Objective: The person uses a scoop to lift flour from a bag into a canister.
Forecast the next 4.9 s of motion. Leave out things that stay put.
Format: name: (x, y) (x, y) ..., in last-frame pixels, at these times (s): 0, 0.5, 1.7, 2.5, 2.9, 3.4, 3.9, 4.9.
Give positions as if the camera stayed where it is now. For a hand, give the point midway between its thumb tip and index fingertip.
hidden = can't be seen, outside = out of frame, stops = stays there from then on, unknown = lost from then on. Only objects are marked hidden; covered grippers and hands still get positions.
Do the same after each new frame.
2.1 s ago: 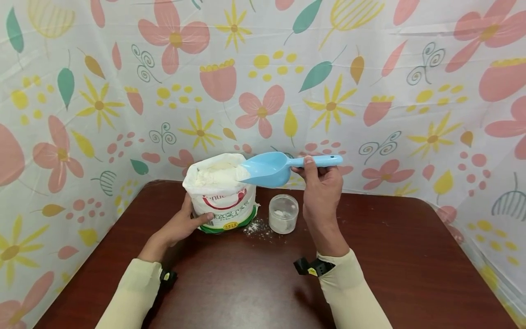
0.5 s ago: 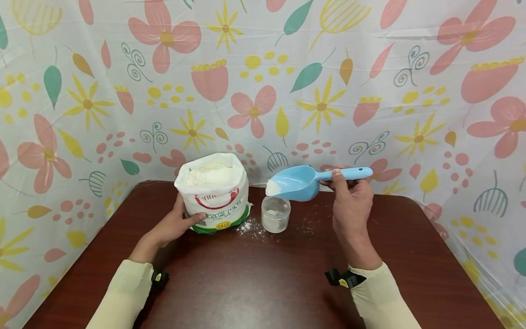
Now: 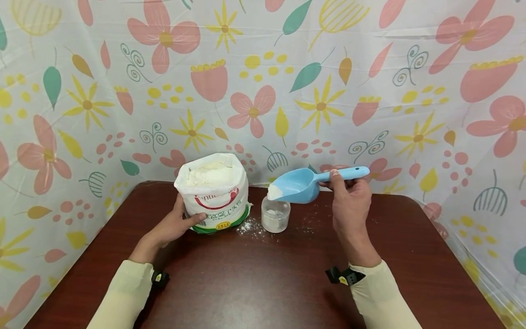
light blue plastic scoop: (306, 184) (307, 186) (305, 190) (300, 192) (296, 193) (295, 192) (295, 193) (300, 189)
right hand: (342, 168) (341, 169) (330, 171) (317, 175) (312, 176) (309, 177) (311, 178) (326, 172)

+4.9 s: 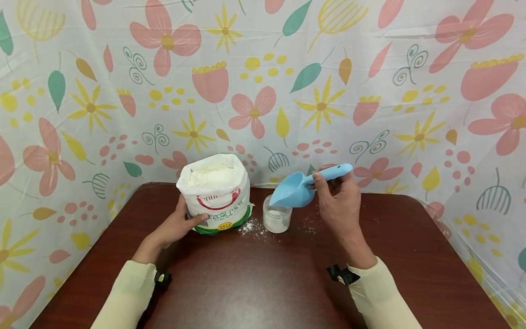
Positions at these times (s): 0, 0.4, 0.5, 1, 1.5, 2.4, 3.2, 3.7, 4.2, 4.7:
light blue plastic scoop: (301, 188) (297, 184) (295, 183) (287, 177) (272, 172) (256, 170) (248, 176) (244, 176) (241, 176) (237, 176)
right hand: (326, 171) (327, 168) (326, 165) (320, 160) (305, 156) (284, 156) (270, 160) (264, 161) (260, 163) (254, 163)

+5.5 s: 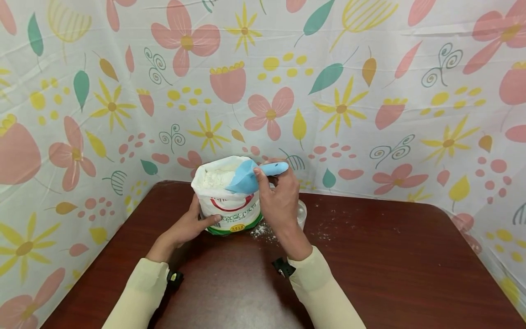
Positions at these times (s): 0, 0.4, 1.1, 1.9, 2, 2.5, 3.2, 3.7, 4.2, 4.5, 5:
light blue plastic scoop: (249, 176) (247, 175) (245, 174) (240, 175) (240, 175) (238, 175) (238, 175) (248, 172) (252, 170) (255, 167) (265, 165)
right hand: (267, 166) (268, 166) (268, 167) (266, 170) (266, 171) (260, 173) (261, 170) (276, 164) (285, 161) (289, 160) (301, 159)

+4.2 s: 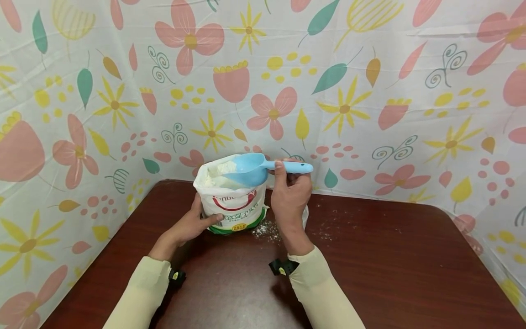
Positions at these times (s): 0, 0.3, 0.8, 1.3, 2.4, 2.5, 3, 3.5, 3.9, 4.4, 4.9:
light blue plastic scoop: (256, 169) (259, 167) (268, 165) (277, 163) (307, 169) (309, 169) (321, 174) (333, 179) (339, 185) (337, 188) (333, 191)
right hand: (288, 160) (292, 160) (304, 159) (315, 157) (352, 160) (354, 161) (366, 165) (378, 172) (385, 177) (382, 179) (375, 181)

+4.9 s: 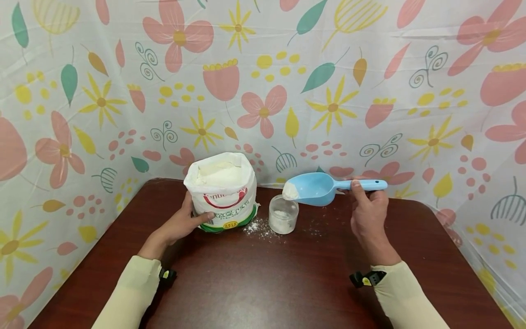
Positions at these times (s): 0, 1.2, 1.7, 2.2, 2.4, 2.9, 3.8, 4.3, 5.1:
light blue plastic scoop: (322, 188) (317, 193) (316, 194) (314, 195) (313, 195) (313, 195) (311, 196) stops
right hand: (362, 178) (353, 182) (350, 183) (346, 184) (345, 185) (342, 185) (336, 188) (333, 190) (331, 191)

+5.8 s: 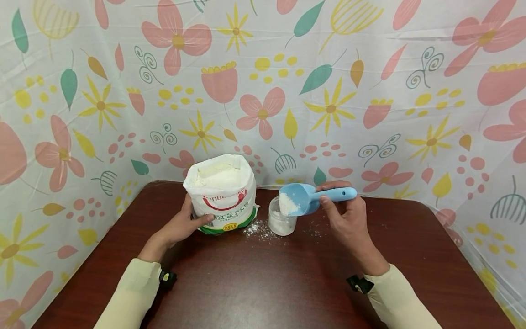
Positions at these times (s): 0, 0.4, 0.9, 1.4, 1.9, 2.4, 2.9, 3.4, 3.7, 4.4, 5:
light blue plastic scoop: (307, 198) (307, 198) (306, 199) (301, 198) (298, 198) (298, 197) (302, 193) (305, 189) (300, 185) (283, 173) (267, 167)
right hand: (330, 192) (330, 192) (328, 194) (318, 193) (313, 192) (313, 192) (321, 183) (334, 174) (332, 170) (319, 158) (302, 153)

